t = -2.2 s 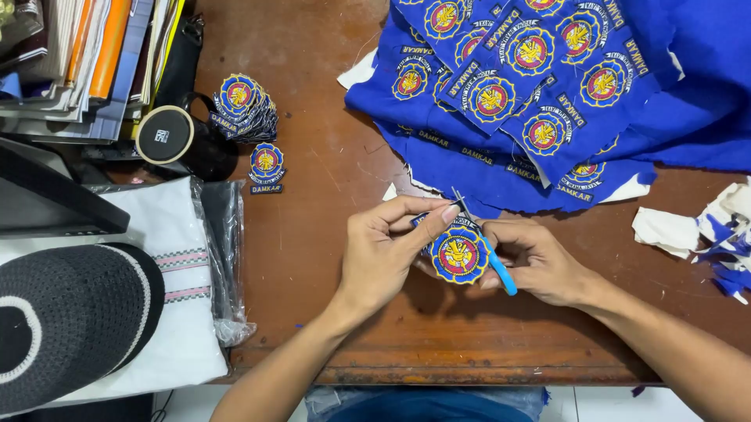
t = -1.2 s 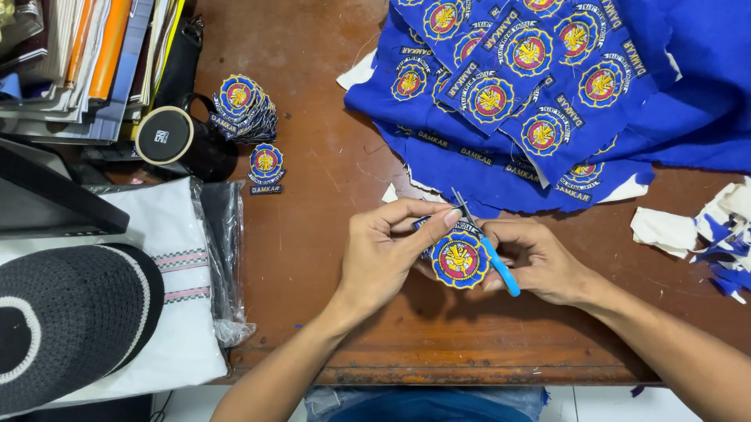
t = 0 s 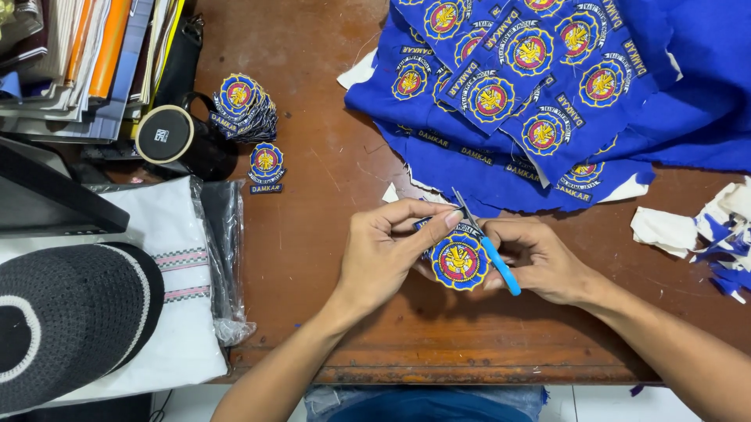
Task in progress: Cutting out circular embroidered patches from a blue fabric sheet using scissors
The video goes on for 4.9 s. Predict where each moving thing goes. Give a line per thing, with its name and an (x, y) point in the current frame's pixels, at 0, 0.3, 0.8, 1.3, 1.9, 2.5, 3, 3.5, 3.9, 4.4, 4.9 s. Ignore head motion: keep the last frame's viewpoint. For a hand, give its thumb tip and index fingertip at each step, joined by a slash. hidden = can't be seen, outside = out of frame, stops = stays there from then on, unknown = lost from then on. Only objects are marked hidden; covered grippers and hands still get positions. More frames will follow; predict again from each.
embroidered DAMKAR patch: (456, 253) (455, 251) (436, 245) (409, 219) (392, 211) (392, 210) (392, 210) (391, 209) (394, 213) stops
blue-handled scissors: (487, 245) (489, 233) (491, 218) (488, 226) (483, 244) (479, 243) stops
left hand: (456, 219)/(456, 209) (455, 216)/(455, 204) (447, 215)/(442, 198) (434, 211)/(438, 198) (433, 214)/(434, 191) (433, 213)/(434, 186) (432, 211)/(432, 184) (429, 209)/(433, 180) (429, 210)/(436, 182) (432, 211)/(438, 182) (425, 203)/(435, 182)
right hand: (474, 288)/(495, 271) (471, 273)/(495, 269) (471, 252)/(488, 253) (486, 265)/(507, 253) (492, 289)/(510, 278) (482, 293)/(510, 277) (478, 290)/(514, 272) (482, 289)/(513, 275) (478, 290)/(513, 275) (477, 290)/(515, 270) (478, 292)/(510, 276)

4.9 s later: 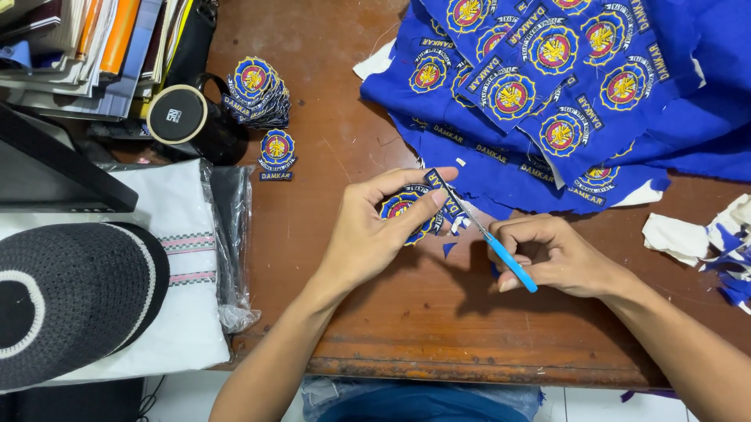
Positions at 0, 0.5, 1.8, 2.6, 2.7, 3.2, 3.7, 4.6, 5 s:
embroidered DAMKAR patch: (413, 211) (417, 218) (418, 218) (419, 220) (419, 220) (419, 220) (423, 222) (425, 225) (429, 228)
left hand: (446, 197)/(455, 176) (449, 202)/(454, 180) (448, 200)/(448, 176) (454, 205)/(451, 181) (453, 204)/(450, 180) (451, 199)/(448, 178) (458, 207)/(455, 183) (451, 202)/(448, 179) (457, 206)/(452, 182)
right hand: (491, 290)/(524, 275) (494, 290)/(523, 279) (484, 283)/(509, 278) stops

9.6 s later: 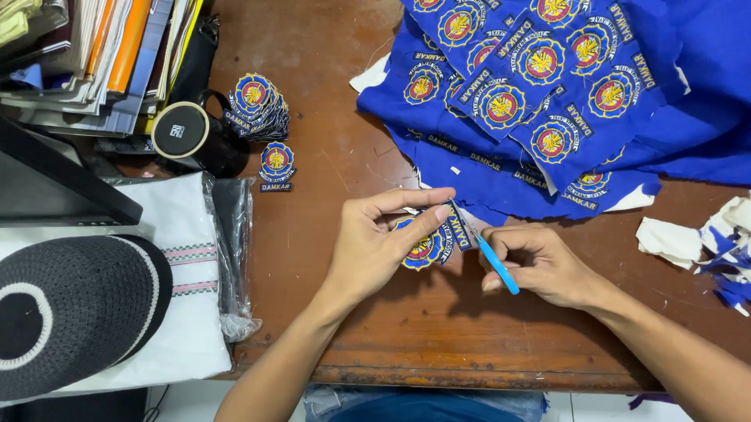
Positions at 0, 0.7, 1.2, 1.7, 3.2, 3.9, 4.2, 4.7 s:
embroidered DAMKAR patch: (427, 238) (416, 226) (410, 221) (401, 219) (397, 193) stops
blue-handled scissors: (483, 245) (491, 226) (498, 225) (490, 228) (482, 244) stops
left hand: (453, 214)/(448, 190) (442, 209)/(437, 179) (441, 216)/(436, 187) (437, 225)/(431, 183) (443, 204)/(432, 195) (443, 204)/(430, 194) (443, 202)/(429, 195) (444, 206)/(431, 200)
right hand: (474, 286)/(500, 283) (475, 263)/(493, 264) (494, 249)/(505, 234) (495, 252)/(490, 242) (485, 281)/(498, 278) stops

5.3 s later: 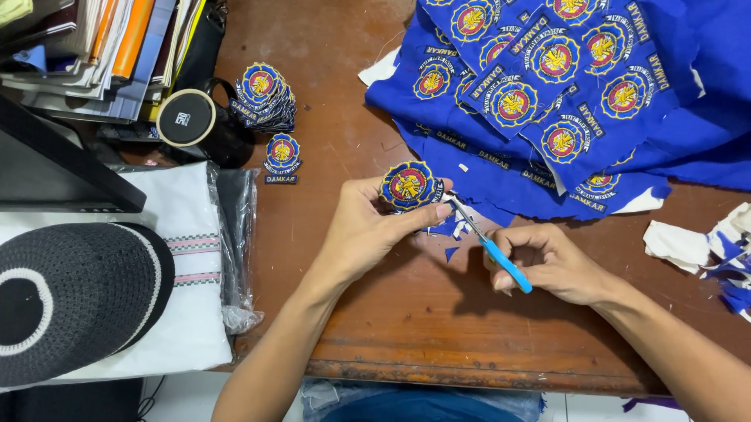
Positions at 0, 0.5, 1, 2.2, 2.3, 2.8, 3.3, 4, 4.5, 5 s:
embroidered DAMKAR patch: (412, 189) (413, 190) (415, 193) (414, 182) (412, 181) (408, 183) (419, 205) (425, 206) (462, 199) (483, 217)
blue-handled scissors: (489, 245) (487, 242) (505, 209) (511, 200) (509, 202) (490, 227) (485, 241) (497, 233) (533, 191) (528, 195)
left hand: (457, 207)/(443, 199) (455, 207)/(442, 197) (443, 185)/(439, 203) (420, 180)/(425, 183) (419, 180)/(422, 177) (417, 188)/(410, 163) (439, 189)/(434, 186) (440, 185)/(444, 191) (456, 224)/(469, 226) (456, 222)/(491, 212)
right hand: (491, 284)/(506, 279) (488, 279)/(507, 276) (491, 243)/(511, 250) (495, 231)/(503, 226) (495, 234)/(497, 228) (486, 264)/(499, 267) (489, 285)/(504, 279) (496, 272)/(521, 272) (511, 227)/(527, 223) (507, 228)/(535, 226)

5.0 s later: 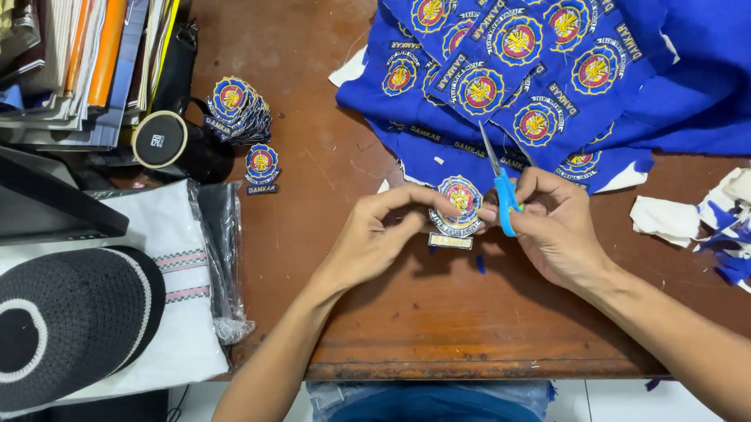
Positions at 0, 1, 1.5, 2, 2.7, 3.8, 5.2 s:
embroidered DAMKAR patch: (456, 210) (414, 175) (421, 178) stops
blue-handled scissors: (503, 183) (482, 241) stops
left hand: (426, 217)/(458, 205) (409, 211)/(408, 158) (419, 219)/(414, 163) stops
right hand: (485, 218)/(513, 213) (494, 288)/(526, 269) (491, 289)/(520, 269) (498, 291)/(531, 267) stops

